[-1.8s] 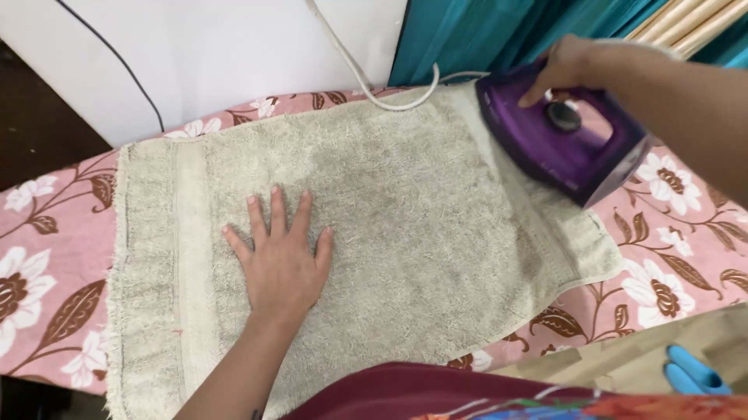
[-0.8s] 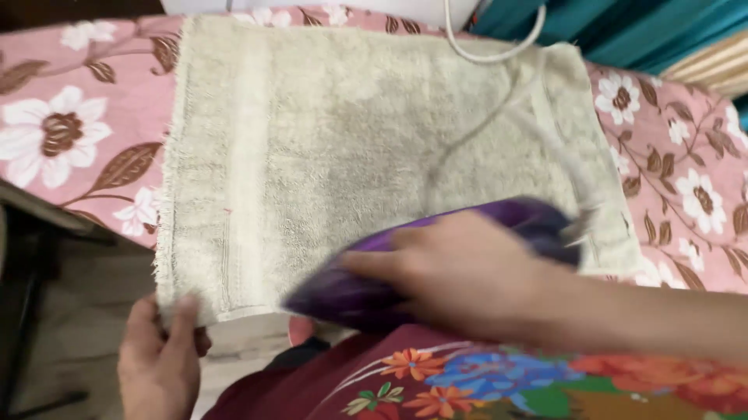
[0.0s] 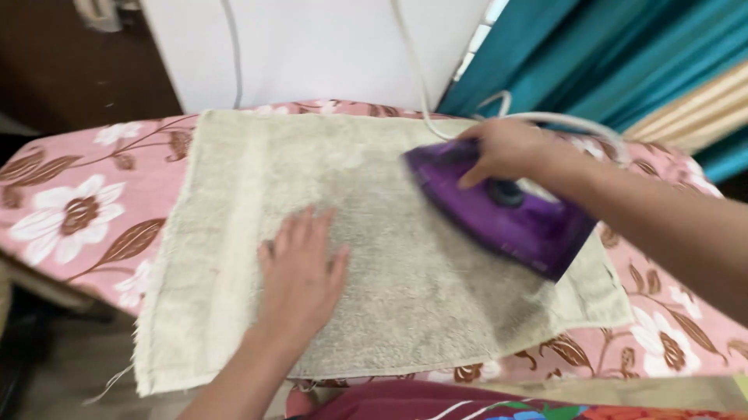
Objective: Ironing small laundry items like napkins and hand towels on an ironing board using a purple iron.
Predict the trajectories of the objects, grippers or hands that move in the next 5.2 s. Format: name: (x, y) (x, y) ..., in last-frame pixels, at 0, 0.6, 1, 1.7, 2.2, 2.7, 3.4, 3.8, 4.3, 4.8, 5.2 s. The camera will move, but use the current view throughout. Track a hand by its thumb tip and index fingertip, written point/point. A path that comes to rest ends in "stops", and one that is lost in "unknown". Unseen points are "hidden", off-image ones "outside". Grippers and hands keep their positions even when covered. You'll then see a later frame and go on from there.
purple iron: (505, 208) (616, 259) (572, 163) (514, 156) (380, 161) (300, 237) (629, 249) (656, 275) (433, 283) (337, 194) (476, 207)
pale green hand towel: (374, 245) (374, 245) (374, 245) (374, 245) (374, 245) (374, 245) (374, 245) (374, 245) (384, 213) (394, 270) (359, 235)
left hand: (340, 247)/(325, 206) (383, 245)/(370, 206) (386, 246)/(371, 205) (377, 254)/(364, 212) (239, 239)/(207, 202) (126, 204)/(80, 202) (319, 213)/(291, 175) (320, 212)/(289, 177) (181, 288)/(151, 272) (125, 304)/(99, 287) (329, 236)/(319, 202)
right hand: (470, 186)/(464, 145) (583, 228)/(590, 189) (547, 143)/(555, 107) (486, 144)/(478, 111) (349, 152)/(335, 116) (266, 236)/(235, 194) (588, 224)/(584, 184) (617, 250)/(612, 201) (416, 311)/(365, 268) (294, 182)/(292, 147) (450, 196)/(431, 152)

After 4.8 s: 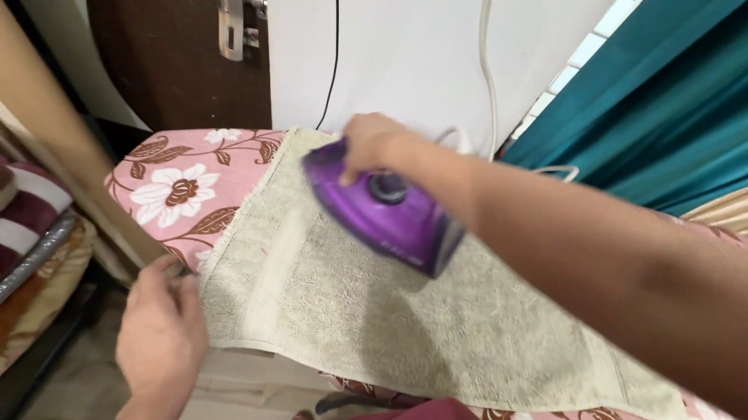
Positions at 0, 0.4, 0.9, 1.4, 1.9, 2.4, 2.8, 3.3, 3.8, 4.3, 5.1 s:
purple iron: (386, 204) (517, 234) (646, 312) (618, 193) (502, 159) (370, 144) (440, 248) (667, 231) (648, 332) (496, 322) (409, 206)
pale green hand towel: (427, 286) (394, 249) (394, 249) (394, 249) (394, 249) (394, 249) (394, 249) (395, 252) (384, 252) (405, 258) (405, 258)
left hand: (189, 278)/(169, 260) (373, 243)/(367, 210) (411, 246)/(400, 212) (420, 246)/(409, 210) (374, 240)/(356, 197) (250, 209)/(228, 178) (261, 177)/(229, 155) (257, 133)/(240, 130) (259, 176)/(238, 164) (229, 259)/(193, 236) (307, 176)/(279, 154)
right hand: (348, 189)/(349, 157) (492, 220)/(477, 176) (612, 272)/(619, 233) (584, 174)/(582, 136) (477, 154)/(463, 121) (339, 132)/(331, 100) (434, 257)/(393, 219) (632, 204)/(638, 176) (626, 346)/(596, 290) (478, 349)/(433, 294) (378, 192)/(370, 160)

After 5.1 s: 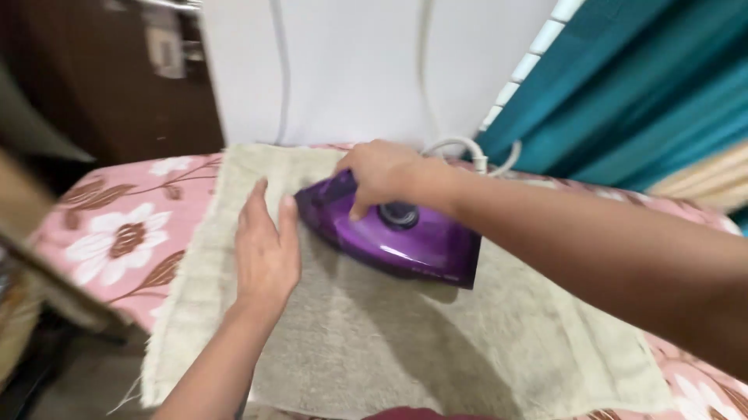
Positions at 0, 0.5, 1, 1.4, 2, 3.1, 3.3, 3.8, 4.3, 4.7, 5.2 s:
purple iron: (395, 231) (650, 359) (628, 237) (673, 336) (662, 301) (500, 256) (405, 268) (317, 249) (547, 372) (691, 371) (612, 223)
pale green hand towel: (392, 292) (392, 292) (392, 292) (392, 292) (453, 258) (412, 294) stops
left hand: (289, 210)/(261, 188) (374, 246)/(349, 205) (420, 255)/(406, 218) (511, 194)/(515, 171) (559, 167)/(562, 156) (243, 286)/(220, 248) (199, 298)/(174, 268) (22, 294)/(56, 273) (171, 342)/(143, 332) (333, 267)/(318, 230) (414, 281)/(391, 236)
right hand: (363, 219)/(354, 187) (603, 306)/(604, 261) (598, 204)/(619, 177) (633, 296)/(636, 256) (639, 269)/(645, 233) (478, 256)/(441, 212) (382, 276)/(339, 231) (278, 257)/(246, 223) (504, 372)/(465, 309) (638, 327)/(630, 278) (582, 203)/(581, 165)

